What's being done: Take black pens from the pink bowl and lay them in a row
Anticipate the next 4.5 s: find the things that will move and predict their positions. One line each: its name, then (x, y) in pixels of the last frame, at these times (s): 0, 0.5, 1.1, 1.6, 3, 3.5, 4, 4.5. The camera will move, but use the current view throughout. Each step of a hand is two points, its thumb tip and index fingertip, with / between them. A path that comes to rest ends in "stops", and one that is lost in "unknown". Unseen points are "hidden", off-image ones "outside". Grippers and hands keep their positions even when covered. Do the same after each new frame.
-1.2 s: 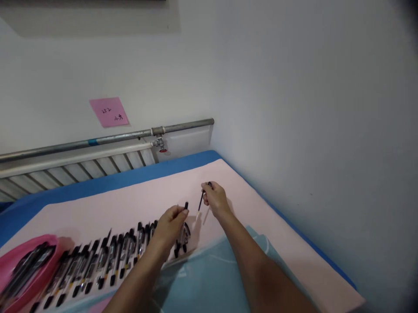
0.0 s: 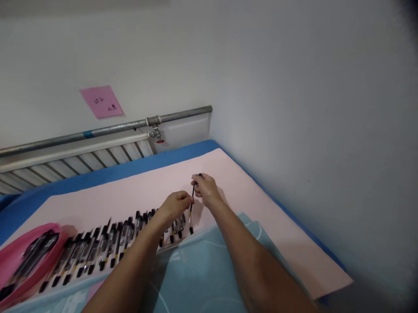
thin black ink refill: (193, 191) (194, 206) (186, 213) (181, 206) (181, 206) (181, 206) (181, 209) (184, 210)
clear and black pen cap: (200, 176) (197, 187) (187, 197) (187, 195) (198, 202) (193, 207) (189, 209) (188, 211)
left hand: (193, 196)/(191, 206) (188, 199)/(186, 206) (184, 231)/(186, 236) (181, 231)/(184, 235) (169, 224)/(172, 227) stops
right hand: (194, 175)/(194, 178) (197, 191)/(195, 192) (185, 199)/(185, 201) (185, 199)/(185, 202) (199, 201)/(199, 201) (195, 206)/(193, 205) (190, 207)/(188, 207) (190, 205)/(189, 208)

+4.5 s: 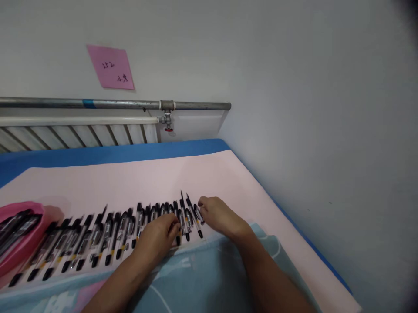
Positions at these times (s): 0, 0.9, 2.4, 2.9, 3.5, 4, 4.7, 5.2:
black pen with clear barrel: hidden hidden hidden outside (201, 201) (193, 200) (184, 207) (180, 207)
clear and black pen cap: hidden hidden hidden (4, 201) (207, 186) (198, 186) (203, 195) (201, 194)
left hand: (176, 223)/(177, 228) (174, 222)/(176, 226) (1, 236)/outside (28, 209)/(34, 212) (206, 204)/(206, 196) unknown
right hand: (203, 206)/(199, 209) (205, 211)/(199, 206) (206, 197)/(200, 199) (205, 197)/(201, 200) (205, 186)/(201, 193) (195, 185)/(192, 192) (188, 192)/(194, 197) (185, 192)/(184, 195)

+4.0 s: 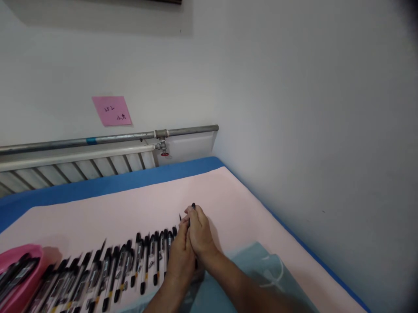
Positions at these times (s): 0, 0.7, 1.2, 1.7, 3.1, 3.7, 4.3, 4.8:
black pen with clear barrel: (189, 224) (179, 233) (176, 233) (175, 232) (175, 236) (177, 234) (179, 238) (169, 252)
thin black ink refill: hidden hidden hidden hidden hidden (182, 220) (202, 208) (182, 242)
clear and black pen cap: (193, 209) (196, 218) (195, 217) (197, 219) (192, 219) (205, 207) (228, 197) (191, 220)
right hand: (189, 208)/(188, 216) (182, 217)/(188, 221) (179, 217)/(179, 220) (179, 217)/(178, 219) (178, 218)/(181, 220) (192, 204)/(194, 208) (216, 192)/(219, 197) (180, 227)/(179, 225)

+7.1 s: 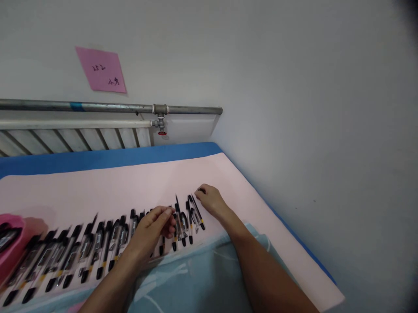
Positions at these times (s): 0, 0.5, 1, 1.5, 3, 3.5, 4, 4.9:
clear and black pen cap: (202, 191) (209, 215) (208, 214) (199, 205) (199, 205) (199, 205) (199, 205) hidden
black pen with clear barrel: hidden hidden hidden hidden hidden hidden outside (192, 206)
clear and black pen cap: hidden hidden hidden hidden hidden hidden outside (196, 191)
left hand: (175, 209)/(176, 213) (175, 210)/(175, 216) (177, 213)/(176, 218) (176, 213)/(175, 217) outside unknown
right hand: (197, 192)/(196, 194) (214, 225)/(210, 225) (210, 225)/(210, 224) (206, 204)/(200, 196) unknown

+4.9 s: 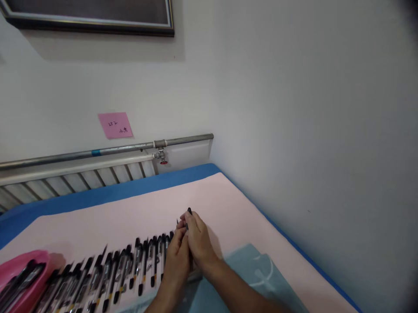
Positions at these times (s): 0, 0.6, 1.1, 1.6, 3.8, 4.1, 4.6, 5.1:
black pen with clear barrel: (187, 228) (184, 226) (179, 231) (179, 231) (179, 231) (179, 231) (186, 236) (176, 232)
thin black ink refill: hidden hidden hidden hidden hidden hidden (195, 215) (185, 228)
clear and black pen cap: (189, 213) (187, 211) (199, 211) (194, 217) hidden (194, 219) (216, 204) (201, 213)
left hand: (192, 230)/(192, 225) (189, 230)/(189, 227) (184, 229)/(187, 231) (184, 229)/(184, 238) (181, 229)/(184, 238) (182, 230)/(185, 239) (189, 236)/(188, 248) (184, 231)/(176, 241)
right hand: (187, 212)/(183, 220) (186, 210)/(181, 217) (189, 211)/(191, 214) (180, 217)/(182, 222) unknown

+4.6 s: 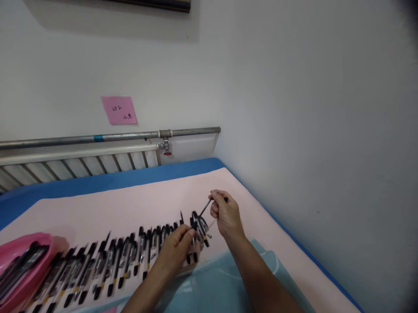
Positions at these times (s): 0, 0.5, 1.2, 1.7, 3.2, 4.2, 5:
black pen with clear barrel: (192, 230) (183, 225) (175, 238) (201, 215) (209, 229) stops
thin black ink refill: (204, 210) (193, 222) (185, 217) (204, 203) (212, 228) stops
clear and black pen cap: (225, 199) (209, 208) (198, 217) (217, 200) (216, 215) (221, 217) (214, 223)
left hand: (196, 229)/(194, 241) (192, 225)/(183, 234) (188, 223)/(185, 233) (186, 222)/(189, 233) (186, 223)/(185, 234) (188, 227)/(186, 237) (187, 229)/(184, 237)
right hand: (213, 191)/(214, 193) (194, 202)/(197, 206) (183, 217)/(188, 219) (202, 202)/(206, 203) (214, 223)/(212, 226) (222, 224)/(218, 222) (218, 220)/(213, 221)

